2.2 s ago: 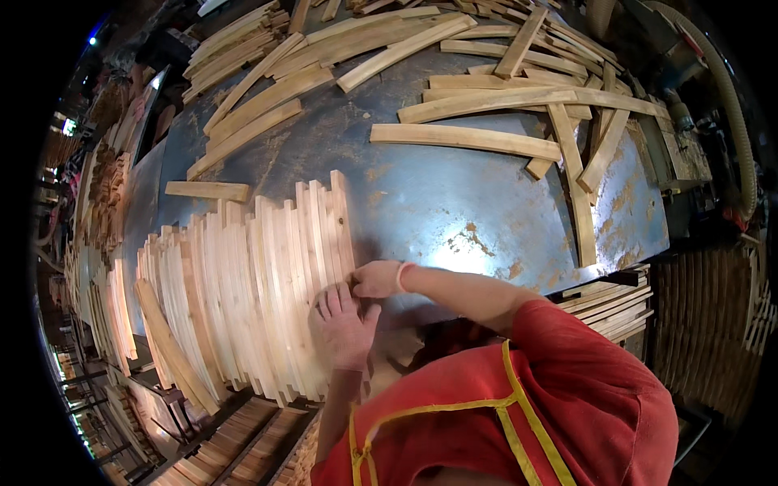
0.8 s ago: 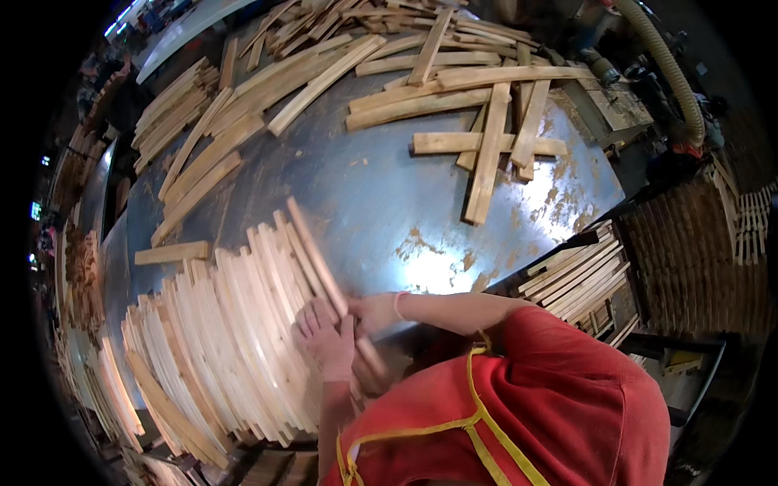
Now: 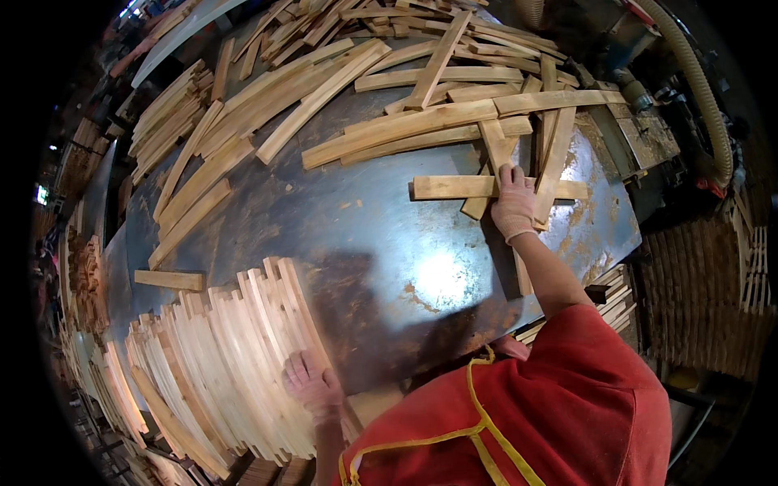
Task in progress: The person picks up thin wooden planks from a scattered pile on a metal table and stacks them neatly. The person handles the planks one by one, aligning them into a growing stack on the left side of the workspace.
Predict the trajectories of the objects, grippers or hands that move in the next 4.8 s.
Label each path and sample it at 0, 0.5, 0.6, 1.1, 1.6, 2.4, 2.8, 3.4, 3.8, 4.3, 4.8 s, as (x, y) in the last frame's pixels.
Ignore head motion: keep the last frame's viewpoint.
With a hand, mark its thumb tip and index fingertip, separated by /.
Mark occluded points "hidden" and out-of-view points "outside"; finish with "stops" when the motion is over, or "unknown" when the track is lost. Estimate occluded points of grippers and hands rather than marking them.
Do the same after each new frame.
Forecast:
tan wooden plank: (508, 200) (509, 148) (488, 141) (414, 324) (201, 402) hidden hidden hidden hidden hidden hidden
long yellowish wooden plank: (401, 128) (401, 128) (401, 128) (401, 128) (243, 265) (279, 249) (276, 242) (324, 339) hidden hidden hidden
flat tan wooden plank: (168, 279) (168, 279) (168, 279) (168, 279) (168, 279) (168, 279) (168, 279) (168, 279) (165, 282) (242, 277) (344, 344)
left hand: (325, 370)/(305, 352) (328, 371)/(308, 352) (328, 369)/(309, 350) (350, 360)/(325, 342) (273, 419)/(241, 402) (340, 380)/(308, 366) (357, 382)/(328, 365) (255, 358)/(232, 357) (262, 361)/(235, 360) (255, 357)/(231, 357) (300, 444)/(289, 451)
right hand: (495, 202)/(504, 170) (491, 155)/(473, 126) (490, 146)/(472, 120) (473, 314)/(453, 304) (262, 352)/(254, 325) (307, 257)/(317, 232) (274, 229)/(273, 218) (283, 280)/(284, 269) (203, 278)/(193, 264) (276, 297)/(267, 277) (375, 398)/(373, 370)

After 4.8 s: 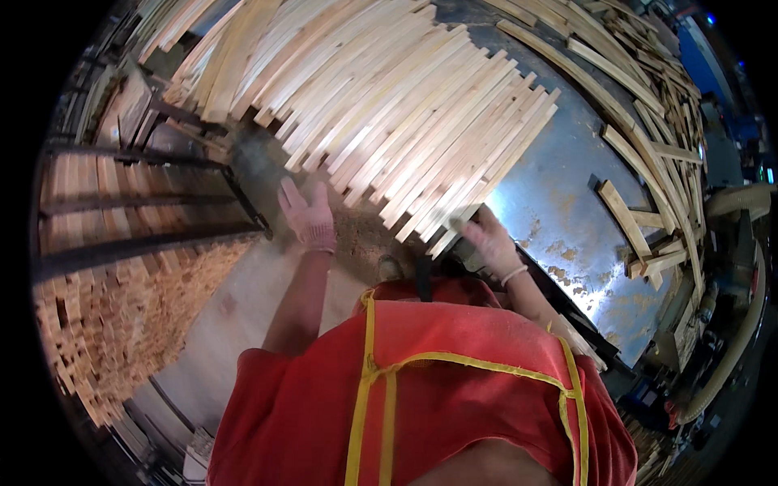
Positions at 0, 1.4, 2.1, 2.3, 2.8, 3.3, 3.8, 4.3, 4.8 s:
bundle of pale planks: (468, 158) (678, 64) (472, 156) (479, 155) (467, 144) (485, 130) (362, 8) stops
pinkish wooden plank: hidden hidden hidden hidden (437, 132) (461, 100) (310, 38) (262, 17) hidden
left hand: (325, 180)/(296, 176) (608, 76)/(582, 7) (395, 159)/(402, 136) (382, 233)/(376, 226) (350, 222)/(357, 223) (443, 147)/(427, 114) (276, 86)/(262, 78) (260, 68)/(252, 45) (348, 86)/(351, 60)
right hand: (467, 221)/(474, 206) (657, 134)/(660, 123) (509, 199)/(512, 183) (500, 188)/(506, 169) (500, 186)/(490, 169) (510, 171)/(500, 163) (483, 157)/(490, 159) (397, 96)/(413, 101) (438, 50)/(451, 36)

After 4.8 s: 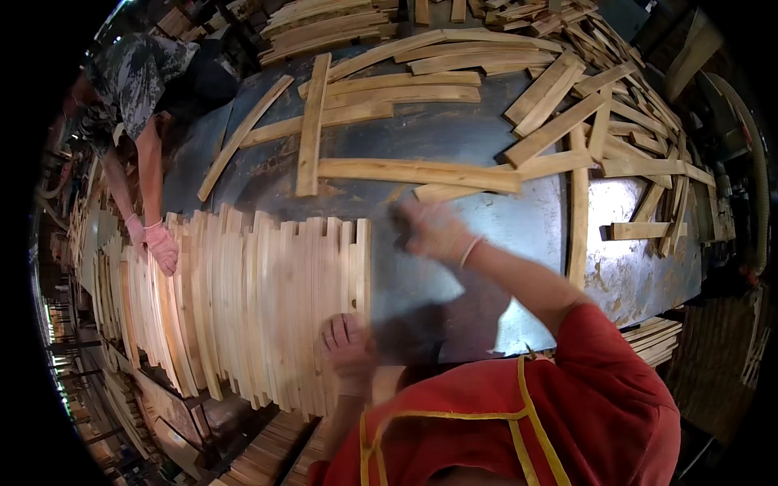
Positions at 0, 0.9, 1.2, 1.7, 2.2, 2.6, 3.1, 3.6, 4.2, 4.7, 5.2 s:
long orange-brown wooden plank: (419, 174) (394, 245) (348, 293) (357, 311) (344, 319) (422, 266) (425, 264) (545, 54) (553, 99) stops
light wooden plank: (504, 175) (560, 301) (491, 330) (492, 271) (372, 287) (375, 326) (375, 326) hidden hidden hidden hidden
knotty wooden plank: (579, 209) (579, 209) (579, 209) (579, 209) (579, 209) (579, 209) (579, 209) (579, 209) (510, 261) (442, 296) (412, 289)
tan wooden plank: (559, 126) (559, 126) (559, 126) (559, 126) (559, 126) (559, 126) (559, 126) (559, 126) (559, 126) (562, 232) (432, 285)
left hand: (368, 335)/(349, 313) (435, 298)/(420, 285) (350, 319)/(364, 305) (346, 336)/(384, 317) (330, 338)/(381, 318) (411, 332)/(402, 318) (424, 304)/(423, 297) (465, 293)/(461, 284) (518, 292)/(488, 262) (442, 320)/(438, 301) (415, 315)/(392, 305)
right hand: (412, 243)/(408, 212) (470, 325)/(480, 281) (503, 344)/(500, 299) (508, 292)/(513, 261) (387, 321)/(383, 315) (426, 292)/(416, 277) (464, 341)/(445, 324) (568, 166)/(559, 147) (513, 275)/(502, 267) (544, 241)/(552, 227) (550, 262)/(546, 244)

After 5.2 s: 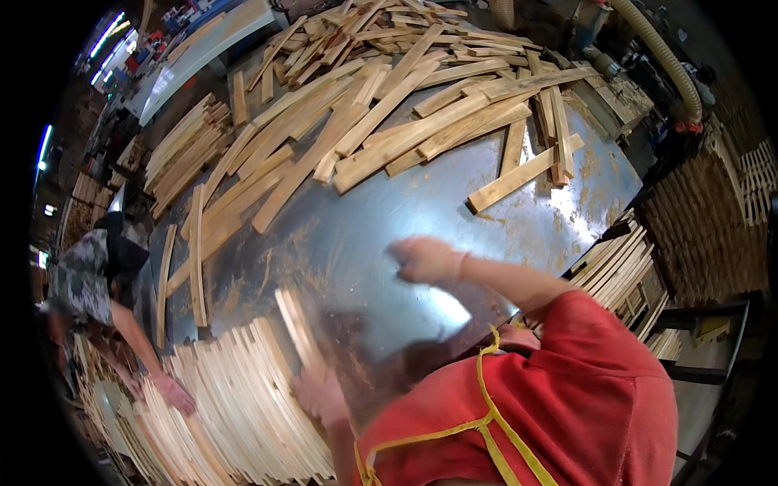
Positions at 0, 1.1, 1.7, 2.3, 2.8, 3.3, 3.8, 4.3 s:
yellowish wooden plank: (411, 140) (364, 307) (313, 343) (312, 345) (300, 350) hidden hidden hidden
tan wooden plank: (474, 129) (430, 213) (330, 324) (326, 337) (307, 344) hidden hidden hidden
light brown wooden plank: hidden (308, 245) (308, 245) (353, 274) (317, 339) hidden hidden hidden
pale wooden plank: hidden hidden (521, 152) (521, 152) (521, 152) (486, 208) (357, 301) (313, 366)
yellowish wooden plank: hidden hidden hidden hidden (467, 137) (467, 137) (425, 146) (409, 233)
left hand: (330, 369)/(310, 369) (390, 349)/(373, 348) (372, 372)/(322, 362) (363, 373)/(317, 371) (337, 379)/(300, 368) (407, 321)/(371, 300) (400, 340)/(380, 332) (358, 392)/(323, 382)
right hand: (415, 272)/(407, 256) (460, 222)/(436, 186) (357, 278)/(350, 255) (425, 322)/(417, 306) (402, 289)/(395, 272) (466, 236)/(452, 214) (471, 148)/(459, 123) (429, 234)/(427, 214)

